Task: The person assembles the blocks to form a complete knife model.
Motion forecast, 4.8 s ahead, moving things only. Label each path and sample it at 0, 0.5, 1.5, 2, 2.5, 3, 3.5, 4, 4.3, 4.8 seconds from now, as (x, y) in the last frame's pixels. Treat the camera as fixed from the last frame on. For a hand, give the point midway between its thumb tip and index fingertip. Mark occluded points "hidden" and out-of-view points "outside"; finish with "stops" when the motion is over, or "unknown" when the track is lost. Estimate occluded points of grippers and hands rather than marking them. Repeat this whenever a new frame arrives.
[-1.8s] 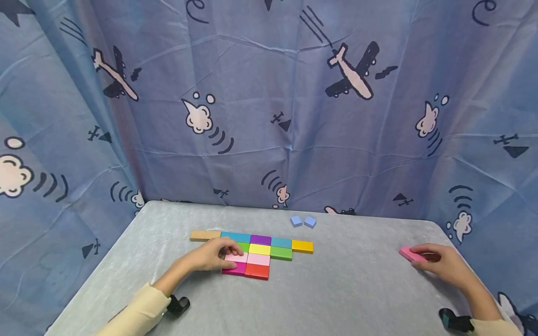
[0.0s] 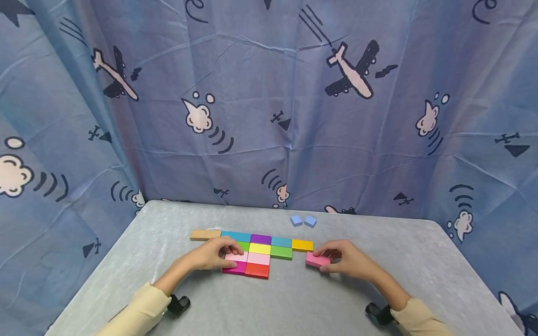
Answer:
pink rectangular block: (318, 259) (297, 260) (281, 262) stops
right hand: (325, 262) (304, 263) (290, 263) (299, 262) (297, 260) (304, 245) (321, 227) (319, 221) (319, 223) (324, 226)

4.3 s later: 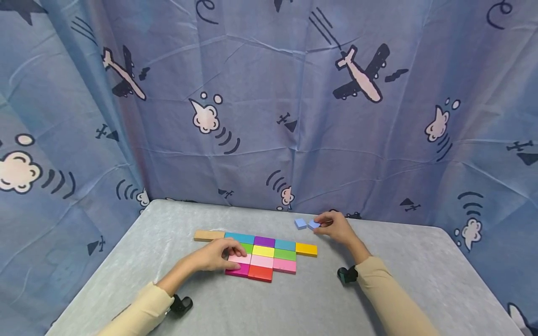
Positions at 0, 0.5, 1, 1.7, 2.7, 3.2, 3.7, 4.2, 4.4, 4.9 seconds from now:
small light blue square block: (314, 225) (319, 229) (319, 238) (314, 251) (304, 257) stops
right hand: (324, 226) (329, 230) (329, 238) (324, 252) (313, 257) (312, 257) (315, 255) (313, 255) (314, 252) (315, 241)

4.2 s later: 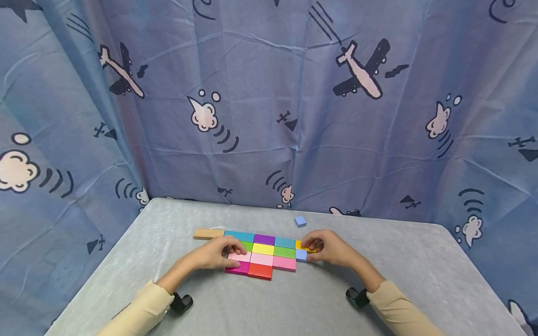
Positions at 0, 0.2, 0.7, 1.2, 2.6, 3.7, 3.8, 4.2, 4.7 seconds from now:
small light blue square block: (300, 221) (300, 221) (300, 221) (300, 221) (305, 224) (309, 237) (308, 239) (303, 248) (299, 263)
right hand: (313, 253) (314, 250) (315, 239) (314, 227) (313, 224) (316, 237) (314, 240) (310, 249) (305, 263)

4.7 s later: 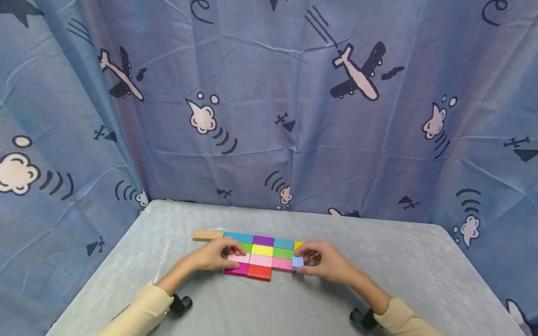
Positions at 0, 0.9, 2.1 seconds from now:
small light blue square block: (298, 263) (278, 273) (278, 276)
right hand: (304, 263) (286, 275) (288, 277)

